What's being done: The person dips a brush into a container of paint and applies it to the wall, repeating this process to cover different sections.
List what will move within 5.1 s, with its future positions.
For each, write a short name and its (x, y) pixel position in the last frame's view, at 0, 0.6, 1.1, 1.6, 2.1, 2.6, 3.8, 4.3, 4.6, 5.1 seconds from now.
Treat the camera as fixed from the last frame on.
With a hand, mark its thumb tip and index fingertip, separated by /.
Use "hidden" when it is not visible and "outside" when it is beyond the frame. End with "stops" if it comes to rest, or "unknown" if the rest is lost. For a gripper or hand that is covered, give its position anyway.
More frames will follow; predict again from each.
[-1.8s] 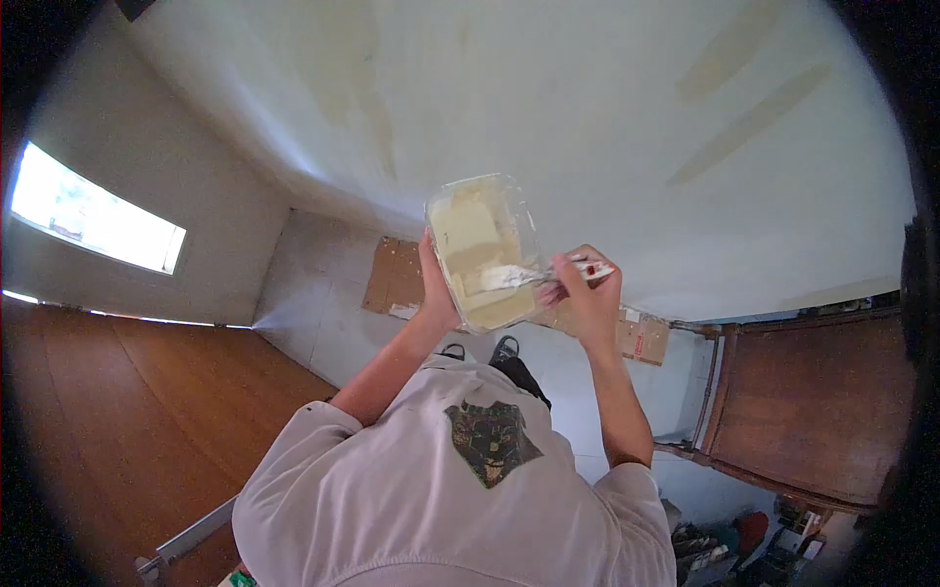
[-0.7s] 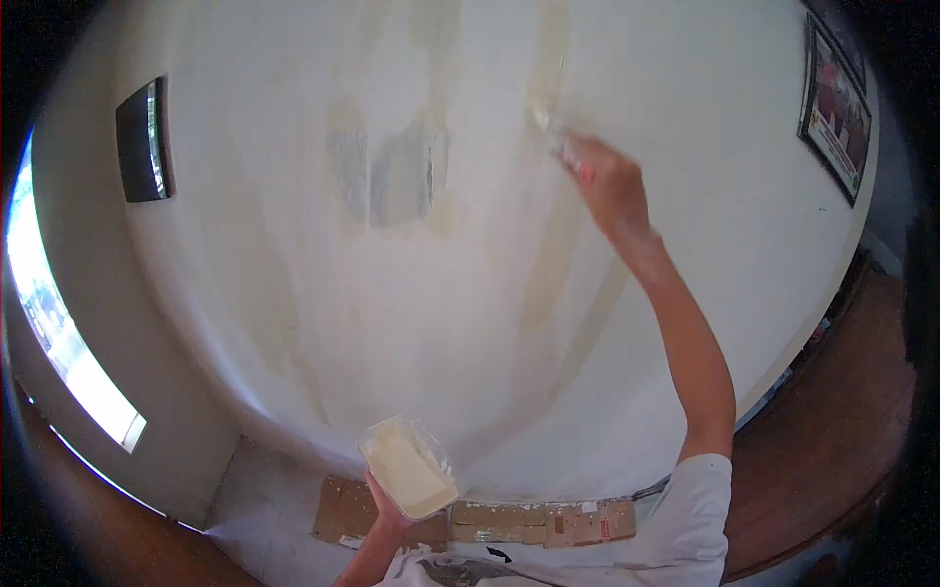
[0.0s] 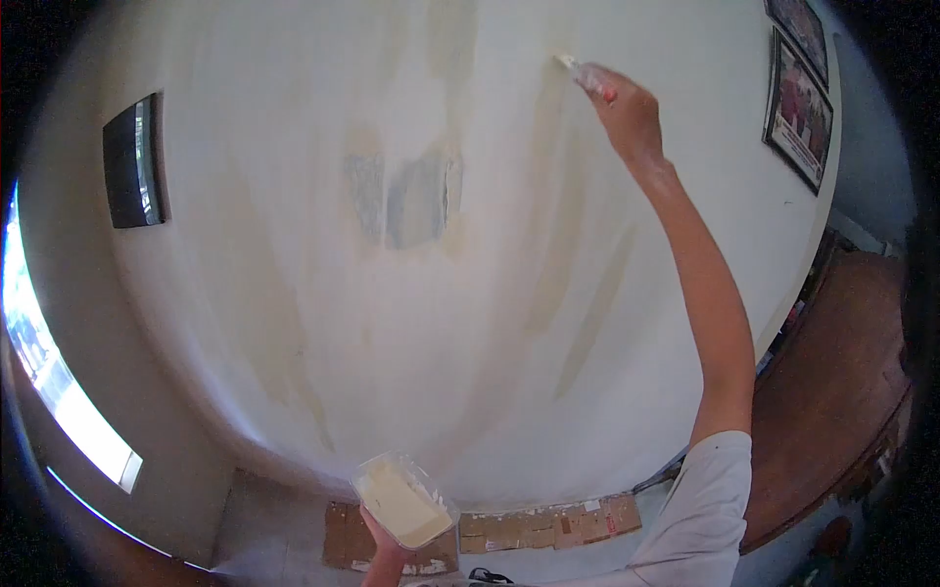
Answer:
clear plastic paint container: (404, 500) (405, 508) (402, 517) (416, 509) (428, 512) (452, 514) (385, 518) (364, 487) (360, 490) (342, 485)
paint-spattered red-handled brush: (586, 76) (570, 154) (544, 270) (479, 511) (462, 537) (507, 509) (533, 261) (493, 313) (503, 306) (534, 189)
left hand: (363, 498)/(389, 476) (362, 503)/(390, 484) (366, 509)/(392, 492) (379, 496)/(406, 482) (380, 500)/(420, 487) (412, 503)/(436, 489) (346, 519)/(365, 494) (327, 479)/(356, 463) (325, 478)/(355, 469) (309, 475)/(336, 464)
right hand: (581, 82)/(587, 69) (569, 150)/(579, 151) (552, 296)/(548, 283) (498, 510)/(502, 508) (466, 531)/(472, 533) (537, 498)/(535, 503) (531, 272)/(538, 253) (500, 341)/(496, 321) (509, 320)/(508, 303) (537, 207)/(538, 185)

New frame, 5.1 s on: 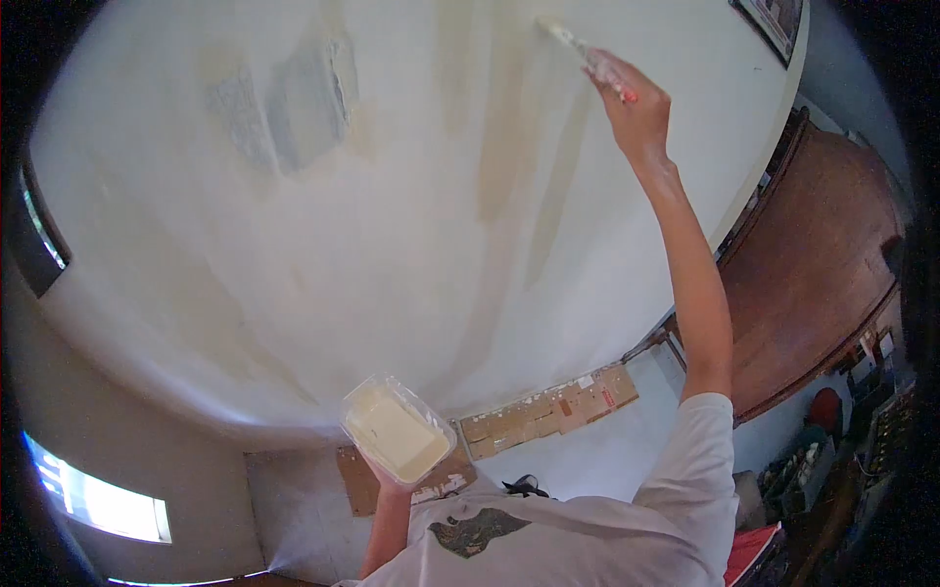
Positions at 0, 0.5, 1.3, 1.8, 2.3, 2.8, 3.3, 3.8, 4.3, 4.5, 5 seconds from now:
clear plastic paint container: (398, 431) (385, 440) hidden hidden hidden (499, 535) (465, 509) (420, 461) (415, 411) (423, 384) (450, 369)
paint-spattered red-handled brush: (587, 57) (555, 155) (512, 328) (495, 535) (510, 543) (538, 532) (503, 503) (460, 431) (480, 351) (489, 287) (488, 230)
right hand: (593, 77)/(592, 54) (566, 164)/(557, 148) (516, 335)/(516, 322) (508, 537)/(507, 528) (521, 555)/(509, 538) (542, 547)/(537, 530) (517, 506)/(513, 496) (496, 428)/(491, 433) (516, 356)/(504, 365) (530, 297)/(517, 302) (496, 261)/(499, 240)

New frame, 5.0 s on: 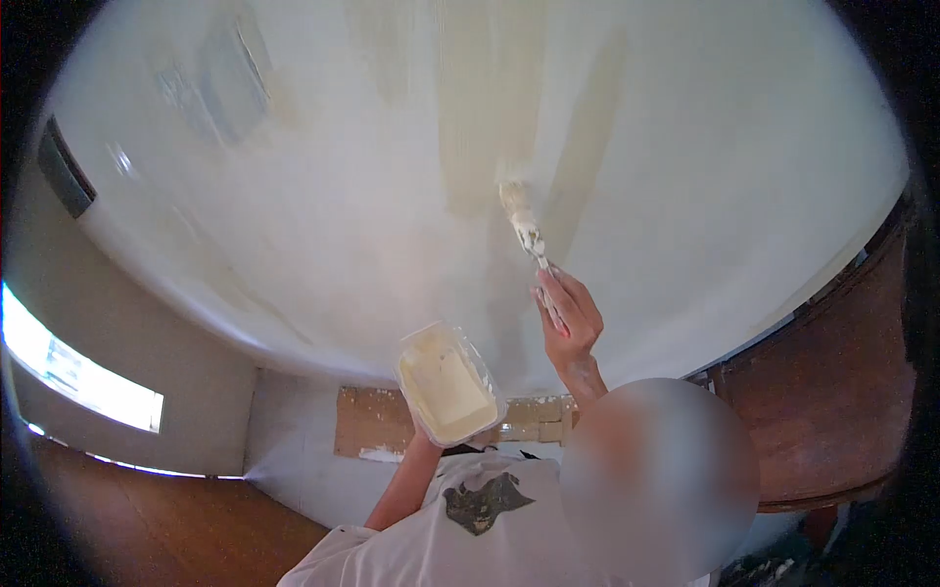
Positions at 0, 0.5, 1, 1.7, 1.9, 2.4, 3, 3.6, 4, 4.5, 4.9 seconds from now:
clear plastic paint container: (449, 384) (441, 391) hidden hidden hidden (443, 400) (451, 398) (430, 388) (441, 437) (427, 440) (421, 433)
paint-spattered red-handled brush: (535, 251) (579, 272) (601, 260) (643, 218) (612, 295) (675, 55) outside (457, 423) (445, 465) (433, 457) (445, 415)
right hand: (534, 294)/(542, 272) (581, 297)/(582, 272) (599, 287)/(607, 269) (644, 252)/(645, 237) (616, 312)/(615, 297) (679, 106)/(685, 68) outside (469, 427)/(476, 421) (453, 471)/(457, 467) (436, 463)/(440, 458) (479, 406)/(480, 415)

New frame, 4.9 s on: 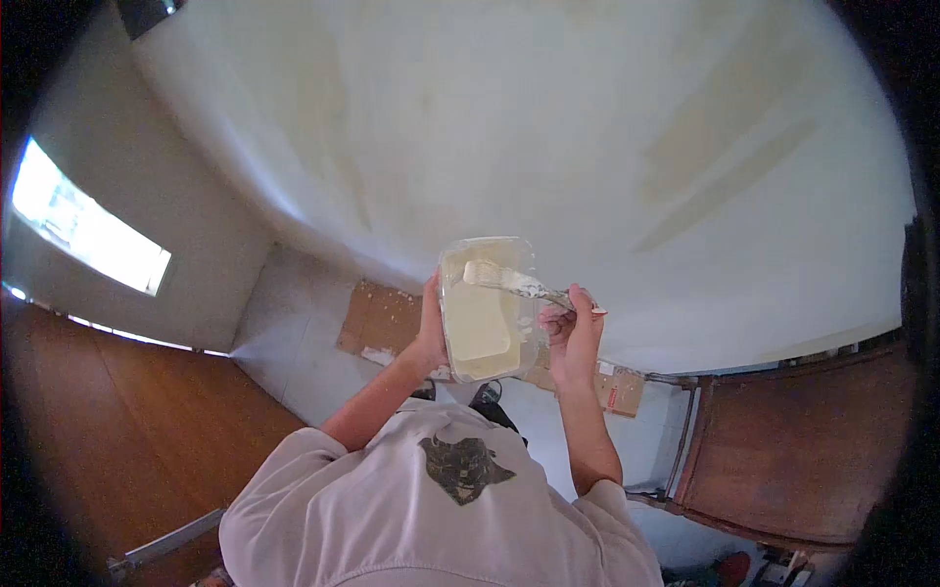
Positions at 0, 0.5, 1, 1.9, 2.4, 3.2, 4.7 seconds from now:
clear plastic paint container: (489, 308) (499, 300) (513, 292) (490, 299) (487, 302) (550, 316) (548, 355)
paint-spattered red-handled brush: (536, 289) (827, 153) (856, 137) (833, 96) (783, 150) (602, 311) (653, 314)
left hand: (435, 269)/(484, 271) (452, 273)/(497, 266) (474, 271)/(517, 260) (457, 274)/(489, 266) (451, 279)/(485, 272) (509, 289)/(539, 285) (519, 332)/(544, 320)
right hand: (574, 287)/(571, 297) (854, 204)/(845, 195) (853, 143)/(860, 138) (832, 109)/(836, 103) (783, 157)/(785, 154) (601, 325)/(610, 314) (680, 337)/(668, 332)

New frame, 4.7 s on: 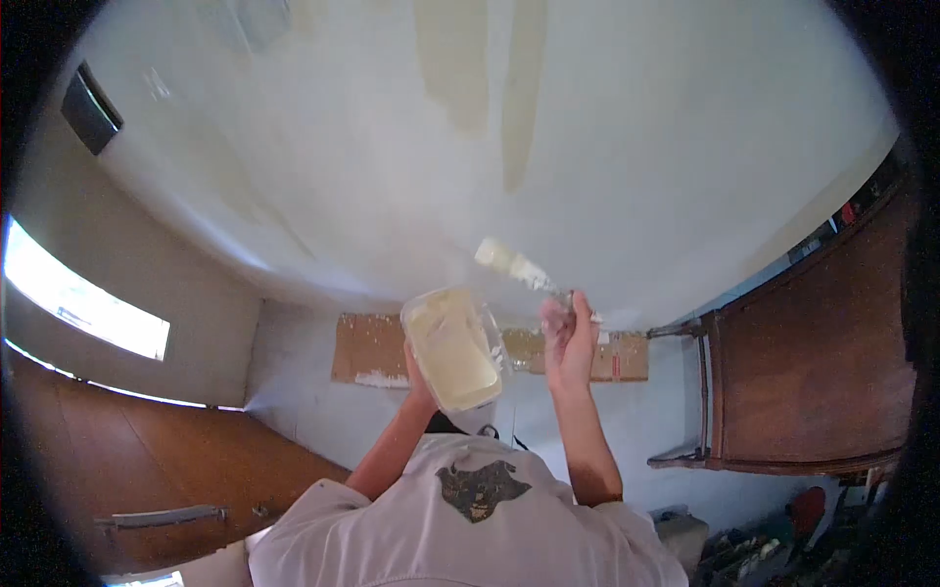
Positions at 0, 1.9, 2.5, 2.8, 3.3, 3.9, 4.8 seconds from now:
clear plastic paint container: (454, 349) (392, 262) (381, 264) (382, 265) (375, 269) (360, 265) (402, 269)
paint-spattered red-handled brush: (538, 279) (557, 111) (574, 2) (541, 112) outside (437, 101) (424, 252)
left hand: (412, 331)/(444, 315) (355, 245)/(388, 237) (343, 245)/(378, 235) (346, 244)/(382, 238) (340, 247)/(374, 238) (320, 247)/(357, 232) (358, 250)/(395, 234)
right hand: (580, 297)/(567, 295) (559, 131)/(560, 111) (576, 28)/(578, 5) (544, 133)/(544, 114) outside (436, 107)/(447, 97) (425, 252)/(430, 250)

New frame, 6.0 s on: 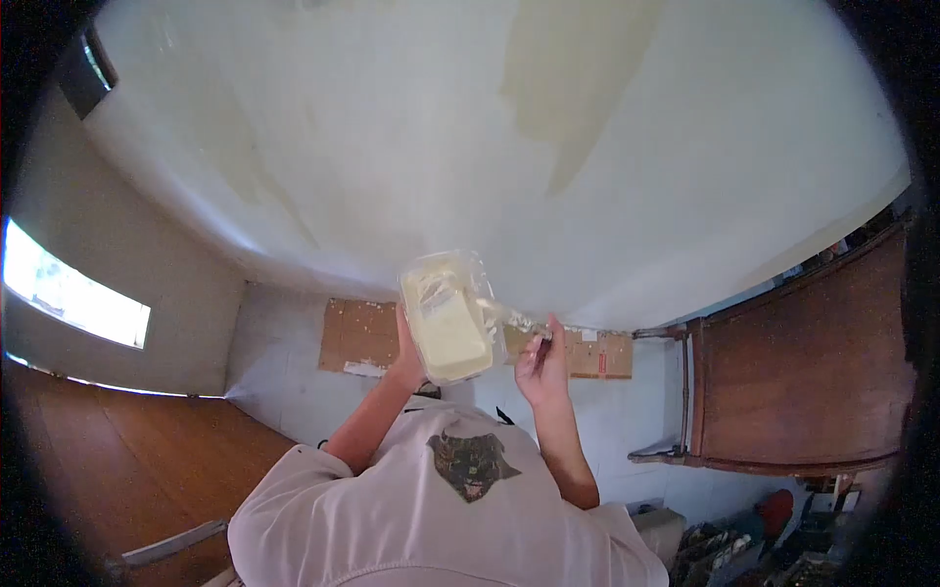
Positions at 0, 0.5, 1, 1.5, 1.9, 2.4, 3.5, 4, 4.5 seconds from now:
clear plastic paint container: (451, 317) (450, 319) (459, 326) (429, 286) (430, 291) (424, 304) (433, 309) stops
paint-spattered red-handled brush: (519, 320) (526, 308) (754, 183) (796, 46) (730, 77) outside (689, 41) outside (661, 58)
left hand: (404, 296)/(448, 284) (405, 295)/(448, 285) (410, 310)/(449, 289) (384, 271)/(427, 248) (387, 275)/(427, 255) (382, 285)/(419, 269) (390, 285)/(428, 275) stops
right hand: (556, 317)/(544, 331) (561, 320)/(550, 319) (781, 246)/(772, 228) (803, 56)/(803, 45) (734, 90)/(739, 77) outside (690, 46)/(698, 47) outside (661, 64)/(685, 75)

